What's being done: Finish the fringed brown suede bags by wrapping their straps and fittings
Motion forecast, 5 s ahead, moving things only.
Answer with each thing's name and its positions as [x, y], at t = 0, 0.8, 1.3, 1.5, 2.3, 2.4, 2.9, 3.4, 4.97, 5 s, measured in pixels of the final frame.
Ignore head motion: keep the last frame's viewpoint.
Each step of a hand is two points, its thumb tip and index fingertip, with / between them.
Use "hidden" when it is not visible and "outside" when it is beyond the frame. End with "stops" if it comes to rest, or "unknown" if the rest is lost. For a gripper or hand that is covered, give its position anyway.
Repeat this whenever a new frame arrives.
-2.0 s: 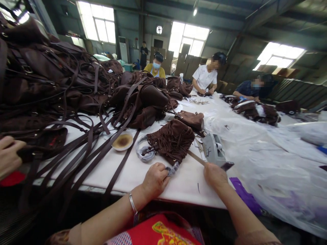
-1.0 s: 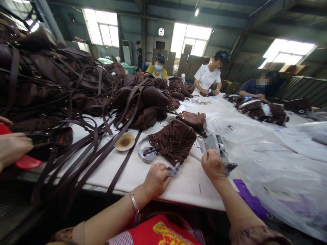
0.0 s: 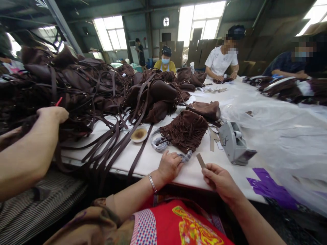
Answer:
thin cardboard strip: [201, 161] [192, 165] [187, 163] [188, 164] [182, 156] [181, 157] [181, 159] hidden hidden hidden
left hand: [183, 164]/[181, 164] [191, 156]/[184, 152] [187, 157]/[183, 161] [187, 157]/[184, 162] [182, 166]/[182, 167] [181, 166]/[182, 166] [182, 164]/[183, 165] [181, 163]/[179, 167] stops
right hand: [202, 169]/[203, 171] [194, 166]/[196, 174] [189, 166]/[188, 164] [189, 166]/[190, 169] [185, 159]/[184, 164] [184, 159]/[183, 163] [182, 158]/[179, 155] [181, 163]/[179, 164] [194, 167]/[189, 156] [200, 164]/[195, 153]

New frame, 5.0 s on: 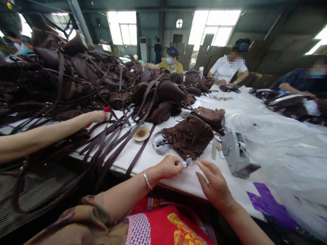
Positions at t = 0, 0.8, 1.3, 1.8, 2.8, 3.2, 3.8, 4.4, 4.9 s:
left hand: [183, 167]/[179, 172] [185, 171]/[183, 170] [184, 168]/[186, 168] [184, 170]/[183, 170] [182, 168]/[183, 167] [184, 165]/[183, 169] [190, 160]/[187, 167] [188, 160]/[188, 167] [175, 147]/[174, 144]

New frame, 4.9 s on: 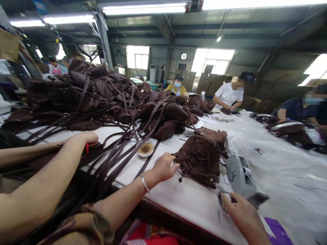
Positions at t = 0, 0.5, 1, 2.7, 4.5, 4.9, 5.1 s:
fringed brown suede bag: [199, 159] [200, 158] [192, 157] [198, 158] [199, 161] [200, 163] [201, 165]
left hand: [180, 166]/[179, 163] [189, 166]/[204, 154] [173, 142]/[173, 142] [189, 181]/[191, 176] [198, 180]/[200, 188] [197, 179]/[201, 185] [196, 176]/[202, 185]
right hand: [221, 193]/[224, 197] [205, 182]/[202, 179] [204, 165]/[201, 161] [190, 171]/[190, 176] [199, 177]/[196, 177] [196, 190]/[192, 199] [191, 188]/[190, 195]

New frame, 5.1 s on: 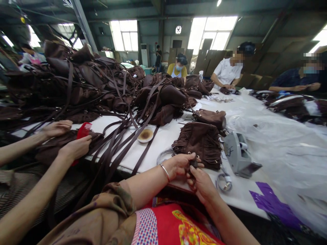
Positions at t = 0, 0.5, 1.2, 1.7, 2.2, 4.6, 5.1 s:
fringed brown suede bag: [199, 144] [200, 141] [200, 142] [199, 142] [199, 142] [207, 141] [206, 142]
left hand: [194, 154]/[200, 161] [194, 152]/[199, 159] [195, 162]/[198, 165] [193, 161]/[198, 164] [194, 157]/[200, 164] [200, 160]/[198, 163] [194, 160]/[201, 165]
right hand: [190, 164]/[189, 170] [195, 169]/[195, 177] [198, 163]/[199, 171] [210, 167]/[211, 173] [236, 239]/[233, 235] unknown

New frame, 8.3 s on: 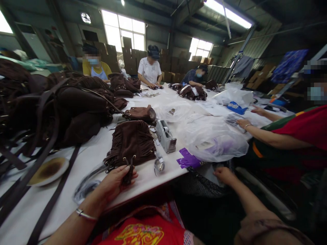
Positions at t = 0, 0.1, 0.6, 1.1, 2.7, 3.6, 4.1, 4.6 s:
fringed brown suede bag: [131, 142] [131, 143] [128, 145] [123, 148] [126, 147] [127, 147] stops
white tissue paper sheet: hidden hidden [187, 175] [139, 185] [132, 179] [133, 178] [136, 179] [133, 182]
left hand: [132, 169]/[133, 169] [132, 169]/[133, 169] [132, 166]/[133, 170] [130, 176]/[130, 176] [125, 166]/[126, 173] [127, 167]/[129, 171] [129, 169]/[130, 171] [129, 173]/[136, 176]
right hand: [215, 172]/[218, 176] [218, 170]/[221, 174] [193, 159]/[193, 152] [144, 178]/[144, 173] [128, 171]/[131, 168] [132, 173]/[132, 174] [130, 169]/[131, 171] [128, 166]/[132, 169]

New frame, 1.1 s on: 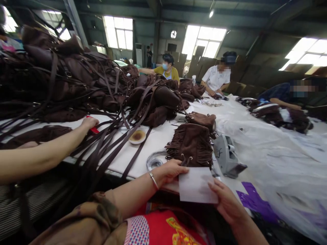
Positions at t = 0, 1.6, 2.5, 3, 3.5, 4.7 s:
white tissue paper sheet: [197, 185] [189, 175] [189, 175] [191, 177] [189, 179] [187, 163]
left hand: [193, 172]/[188, 171] [189, 160]/[186, 167] [186, 162]/[185, 166] [187, 164]/[186, 167] [187, 168]/[192, 175] unknown
right hand: [205, 183]/[201, 177] [188, 166]/[188, 165] [192, 170]/[188, 170] [191, 166]/[187, 167] [189, 162]/[188, 166] [186, 172]/[183, 166]

